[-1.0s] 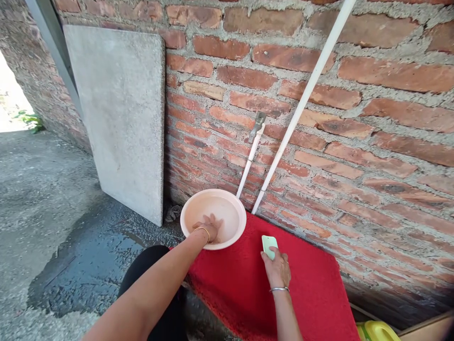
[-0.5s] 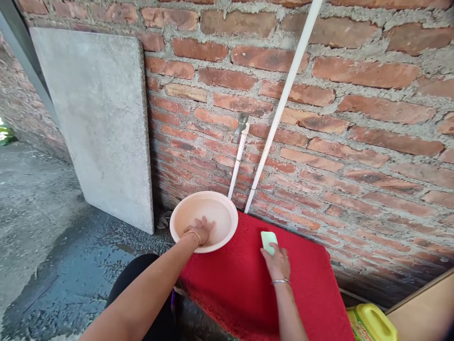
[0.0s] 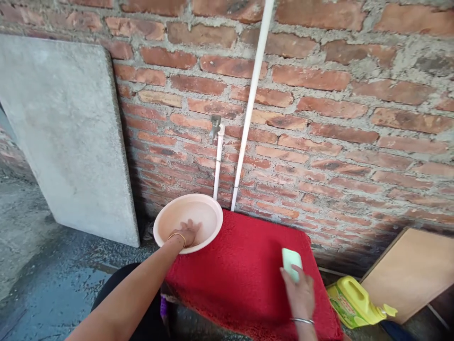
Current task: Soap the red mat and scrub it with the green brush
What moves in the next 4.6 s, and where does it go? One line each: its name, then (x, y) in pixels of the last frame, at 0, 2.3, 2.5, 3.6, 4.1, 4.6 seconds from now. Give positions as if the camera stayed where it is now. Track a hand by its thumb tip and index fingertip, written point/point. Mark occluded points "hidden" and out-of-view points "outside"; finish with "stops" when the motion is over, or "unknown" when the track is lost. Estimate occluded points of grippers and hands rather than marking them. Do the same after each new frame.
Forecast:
green scrub brush: hidden (348, 318) (327, 311) (230, 279) (285, 286) (225, 271)

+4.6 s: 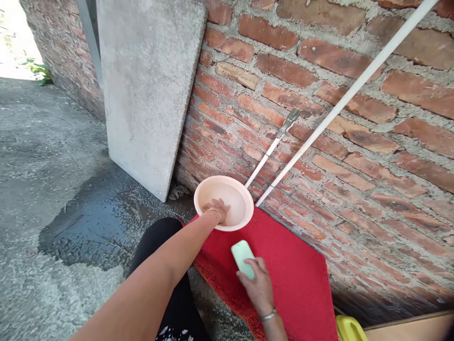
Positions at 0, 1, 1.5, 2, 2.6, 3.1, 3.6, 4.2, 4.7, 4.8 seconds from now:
green scrub brush: (243, 259) (243, 235) (256, 241) (303, 289) (292, 281) (282, 276) (277, 272) (249, 257) (279, 273) (323, 314)
right hand: (240, 270)/(242, 262) (245, 226)/(245, 230) (257, 237)/(258, 239) (309, 293)/(307, 288) unknown

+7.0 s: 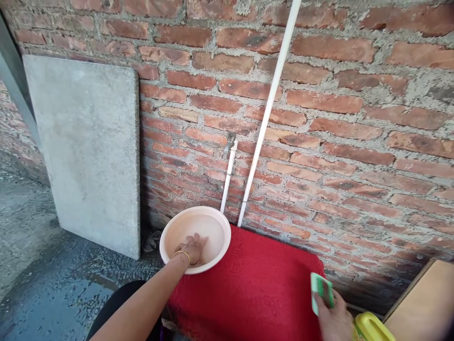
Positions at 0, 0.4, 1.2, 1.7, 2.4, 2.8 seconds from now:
green scrub brush: (321, 293) (235, 255) (248, 253) (305, 261) (231, 240) (321, 268)
right hand: (316, 292)/(325, 281) (238, 265)/(238, 246) (249, 259)/(253, 245) (304, 263)/(310, 256) (232, 248)/(232, 234) (318, 265)/(327, 264)

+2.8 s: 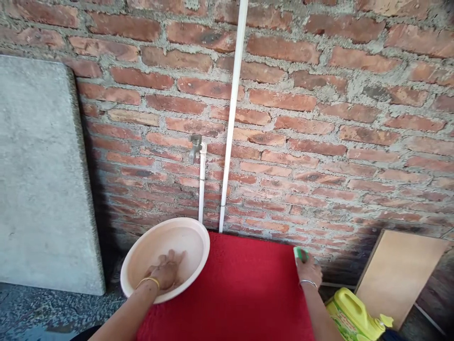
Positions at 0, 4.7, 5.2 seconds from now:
green scrub brush: (301, 258) hidden outside

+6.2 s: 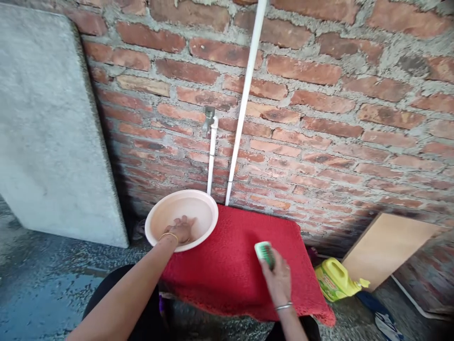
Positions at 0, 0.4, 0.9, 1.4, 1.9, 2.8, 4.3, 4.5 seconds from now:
green scrub brush: (265, 256) (223, 260) (267, 266) (277, 280) (212, 264) (242, 250) (302, 246) (297, 246)
right hand: (265, 259)/(271, 251) (224, 267)/(227, 254) (266, 272)/(274, 262) (275, 287)/(281, 274) (215, 272)/(215, 257) (245, 255)/(246, 243) (296, 241)/(306, 242) (293, 243)/(302, 241)

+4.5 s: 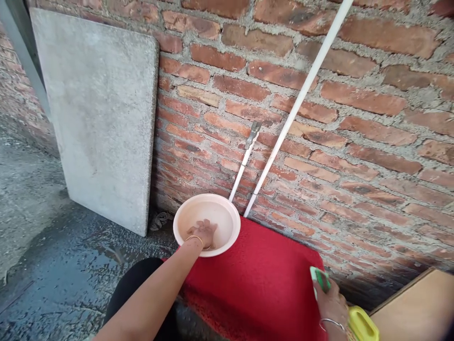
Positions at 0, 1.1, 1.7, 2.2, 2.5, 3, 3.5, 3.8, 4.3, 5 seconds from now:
green scrub brush: (320, 281) (300, 259) (271, 241) (281, 246) (240, 228) (316, 259) (271, 244) (240, 236) (250, 239) (327, 291)
right hand: (316, 277)/(327, 278) (298, 258)/(307, 256) (271, 245)/(276, 238) (281, 248)/(289, 244) (240, 231)/(242, 222) (314, 257)/(322, 257) (272, 247)/(278, 241) (239, 238)/(242, 230) (250, 243)/(255, 236) (325, 287)/(332, 288)

